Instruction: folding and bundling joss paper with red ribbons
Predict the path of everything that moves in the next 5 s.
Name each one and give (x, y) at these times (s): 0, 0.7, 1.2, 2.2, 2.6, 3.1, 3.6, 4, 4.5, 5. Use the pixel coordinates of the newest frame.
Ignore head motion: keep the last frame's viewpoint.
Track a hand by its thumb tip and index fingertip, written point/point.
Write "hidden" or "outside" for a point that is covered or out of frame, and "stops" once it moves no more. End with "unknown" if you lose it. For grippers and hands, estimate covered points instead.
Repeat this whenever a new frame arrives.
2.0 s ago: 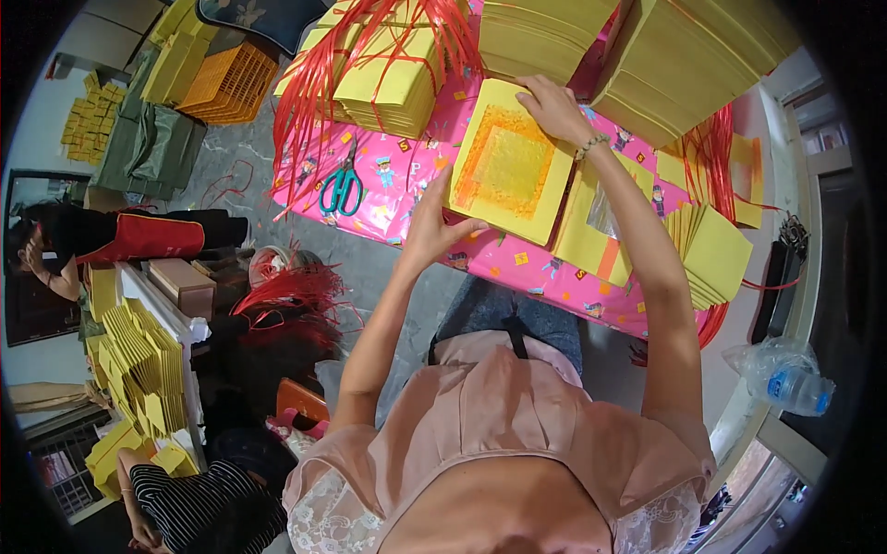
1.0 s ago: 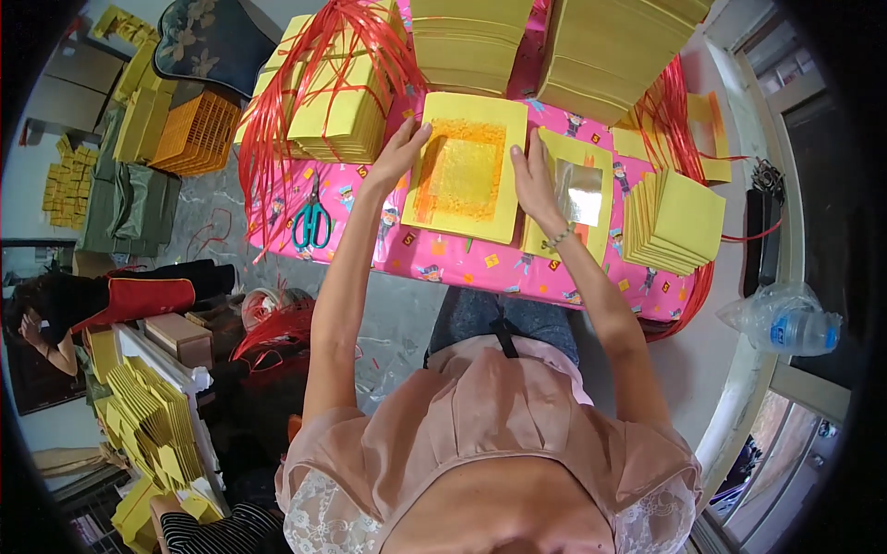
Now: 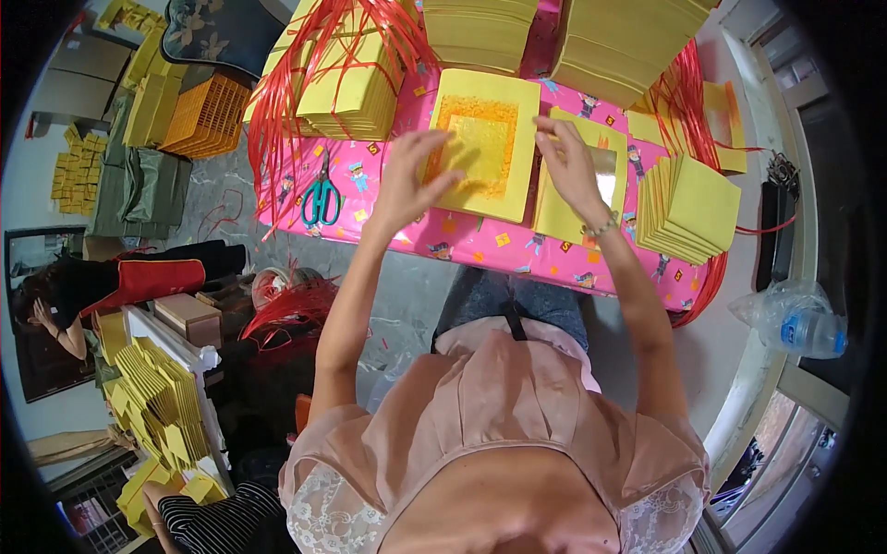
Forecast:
batch of yellow joss paper sheets: hidden (479, 141) (479, 142) (479, 138) (480, 141) (479, 140) (481, 136) (476, 107) (467, 135) (472, 136)
left hand: (455, 170)/(440, 128) (461, 209)/(469, 187) (447, 204)/(460, 176) (430, 174)/(436, 166) (434, 173)/(438, 165) (443, 187)/(441, 166) (479, 191)/(480, 170) (421, 150)/(426, 134) (402, 147)/(391, 127) (411, 147)/(390, 128)
right hand: (537, 136)/(538, 124) (521, 212)/(527, 204) (518, 195)/(524, 195) (520, 178)/(534, 178) (505, 212)/(521, 180) (511, 200)/(530, 184) (506, 190)/(525, 180) (567, 106)/(557, 92) (568, 93)/(535, 86) (563, 104)/(547, 94)

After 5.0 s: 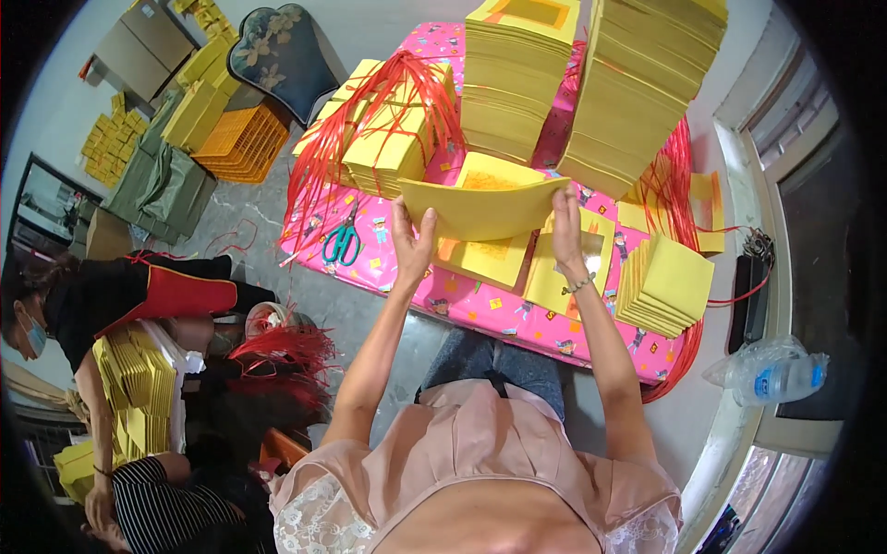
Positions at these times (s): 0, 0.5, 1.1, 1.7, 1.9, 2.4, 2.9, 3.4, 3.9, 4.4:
batch of yellow joss paper sheets: (484, 209) (487, 210) (511, 238) (503, 234) (502, 238) (508, 241) (517, 248) (515, 253) (499, 272) (491, 290)
left hand: (432, 211)/(417, 191) (437, 209)/(426, 195) (495, 225)/(499, 202) (490, 216)/(473, 200) (487, 211)/(493, 211) (491, 225)/(490, 201) (495, 249)/(491, 227) (492, 247)/(486, 225) (483, 253)/(479, 231) (474, 270)/(471, 247)
right hand: (561, 190)/(550, 181) (547, 202)/(548, 190) (506, 221)/(489, 216) (510, 238)/(514, 219) (513, 238)/(510, 224) (513, 252)/(520, 224) (521, 269)/(528, 237) (523, 256)/(523, 237) (531, 232)/(529, 227) (514, 272)/(508, 265)

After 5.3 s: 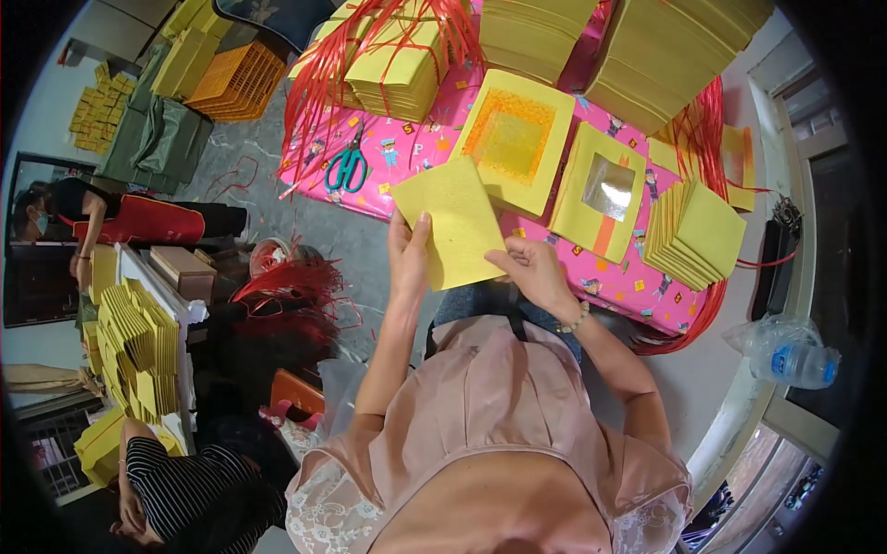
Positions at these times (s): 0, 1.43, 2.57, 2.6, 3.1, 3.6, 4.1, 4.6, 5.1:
batch of yellow joss paper sheets: (450, 222) (411, 166) (399, 161) stops
batch of yellow joss paper sheets: hidden (509, 138) (512, 137) (513, 137) (513, 133) (520, 107) stops
left hand: (425, 213)/(420, 193) (420, 150)/(433, 134) (457, 169)/(460, 157) (457, 169)/(460, 157) (480, 175)/(475, 136) (523, 165)/(529, 123) (532, 150)/(532, 112) (533, 152)/(532, 111) (533, 158)/(526, 115)
right hand: (490, 256)/(492, 264) (529, 200)/(532, 193) (528, 189)/(534, 189) (528, 188)/(534, 189) (532, 176)/(543, 179) (557, 91)/(563, 100) (540, 80)/(541, 84) (527, 87)/(529, 81) (527, 90)/(530, 82)

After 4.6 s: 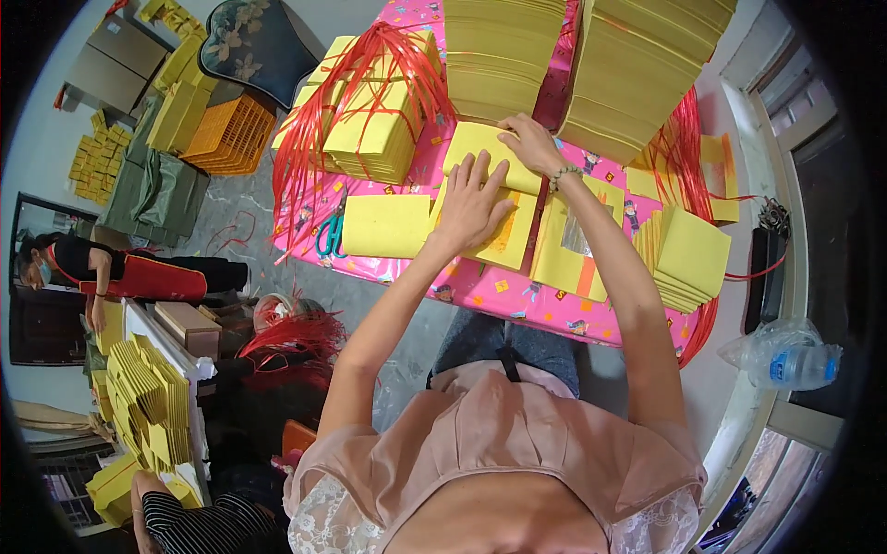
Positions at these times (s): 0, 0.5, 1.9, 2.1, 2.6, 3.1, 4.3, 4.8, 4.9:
batch of yellow joss paper sheets: (495, 157) (493, 157) (497, 160) (497, 158) (499, 155) (446, 176) (389, 223) stops
left hand: (510, 203)/(504, 162) (510, 209)/(500, 166) (500, 214)/(492, 168) (497, 211)/(493, 169) (454, 156)/(440, 143) (418, 181)/(398, 167) (365, 235)/(353, 227) (359, 238)/(327, 227) (362, 229)/(337, 213)
right hand: (500, 135)/(502, 128) (500, 138)/(503, 129) (513, 222)/(510, 185) (514, 220)/(509, 186) (516, 189)/(514, 176) (490, 216)/(488, 194) (490, 251)/(492, 224) (531, 206)/(535, 184) (550, 191)/(555, 172)

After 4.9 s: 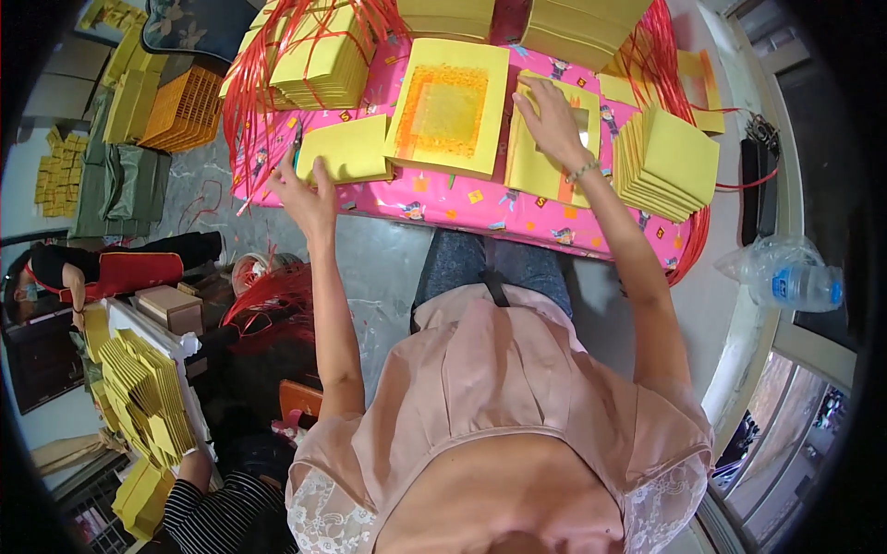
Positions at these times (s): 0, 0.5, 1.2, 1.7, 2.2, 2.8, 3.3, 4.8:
stack of gold-foil joss paper: (448, 108) (450, 108) (474, 126) (458, 133) stops
batch of yellow joss paper sheets: hidden hidden hidden hidden (462, 120) (462, 118) (462, 102) (469, 86)
stack of silver-foil joss paper: (554, 138) (554, 141) (566, 156) (565, 148) stops
left hand: (319, 159)/(290, 148) (443, 111)/(404, 82) (461, 133)/(422, 102) (445, 138)/(435, 109) (419, 189)/(418, 161) (422, 184)/(417, 158) (451, 158)/(438, 118) (495, 129)/(482, 86)
right hand: (518, 97)/(521, 79) (509, 109)/(514, 83) (523, 120)/(527, 94) (493, 195)/(497, 166) (489, 182)/(498, 176) (490, 170)/(498, 171) (501, 99)/(511, 103) (474, 64)/(476, 61)

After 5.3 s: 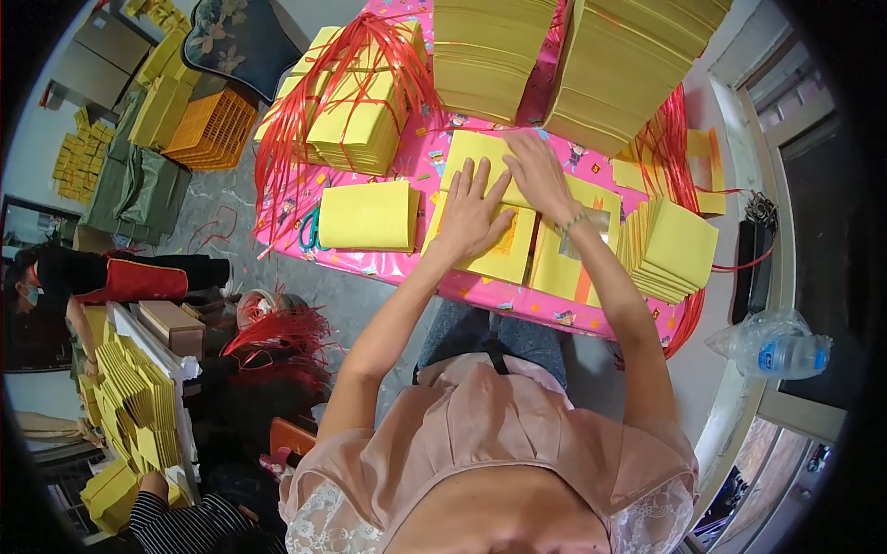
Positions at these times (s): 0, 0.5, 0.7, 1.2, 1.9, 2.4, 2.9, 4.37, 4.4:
batch of yellow joss paper sheets: (489, 166) (494, 166) (494, 166) (497, 165) (496, 165) (441, 186) (367, 213) (376, 215) (376, 215)
left hand: (510, 210)/(507, 173) (497, 210)/(505, 172) (498, 210)/(504, 172) (485, 213)/(480, 170) (470, 186)/(446, 149) (424, 196)/(375, 173) (351, 225)/(317, 214) (398, 235)/(376, 207) (398, 235)/(376, 207)
right hand: (509, 157)/(507, 136) (511, 234)/(512, 188) (510, 240)/(507, 194) unknown

